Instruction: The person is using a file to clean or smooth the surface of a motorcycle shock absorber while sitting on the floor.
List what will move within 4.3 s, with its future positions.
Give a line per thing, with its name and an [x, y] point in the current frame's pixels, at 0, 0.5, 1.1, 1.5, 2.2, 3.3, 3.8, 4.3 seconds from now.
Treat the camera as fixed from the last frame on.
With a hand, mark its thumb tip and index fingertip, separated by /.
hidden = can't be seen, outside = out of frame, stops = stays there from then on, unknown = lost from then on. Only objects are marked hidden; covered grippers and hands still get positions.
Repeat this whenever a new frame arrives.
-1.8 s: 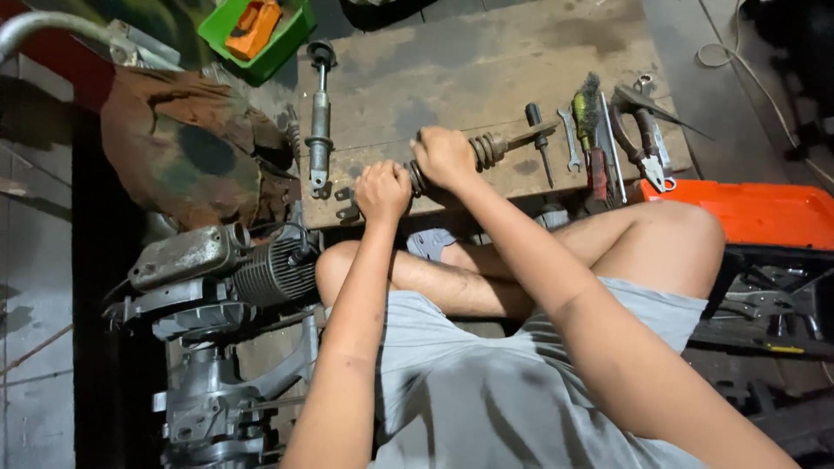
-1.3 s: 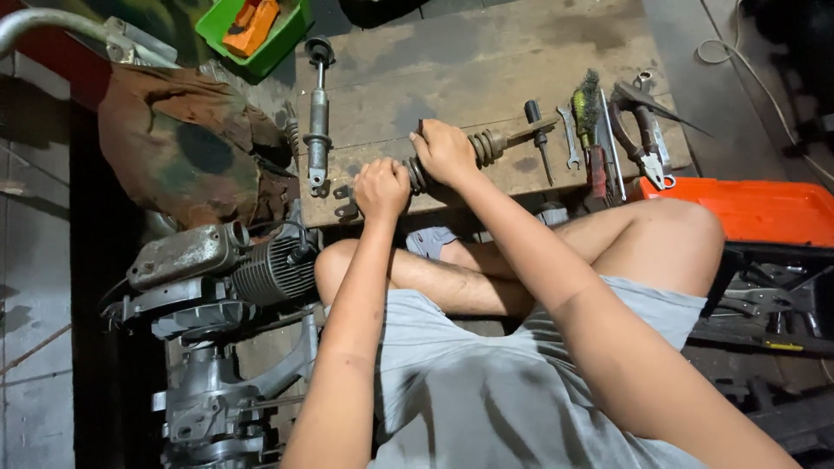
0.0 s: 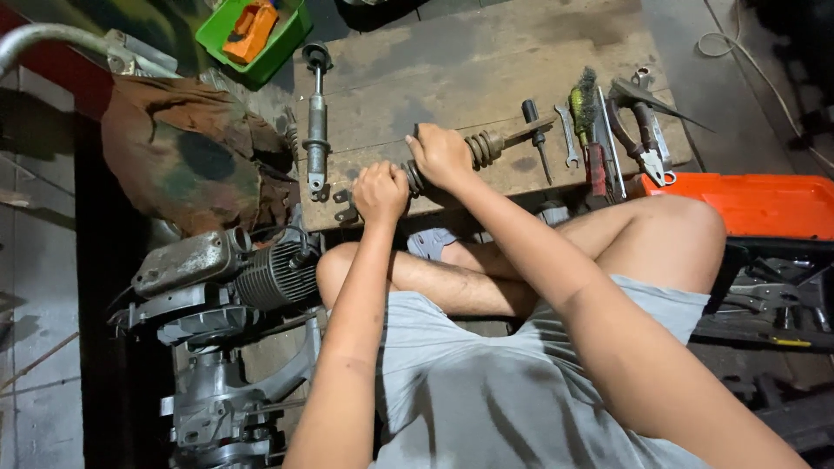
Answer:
small dark piece of sandpaper: [417, 130] [420, 131] [420, 129] [421, 123] [432, 130] [410, 157] [409, 150] [420, 140]
right hand: [409, 138]/[423, 145] [409, 138]/[425, 146] [410, 139]/[423, 145] [410, 133]/[421, 139] [427, 138]/[437, 135] [411, 162]/[419, 160] [407, 159]/[419, 162] [412, 149]/[419, 154]

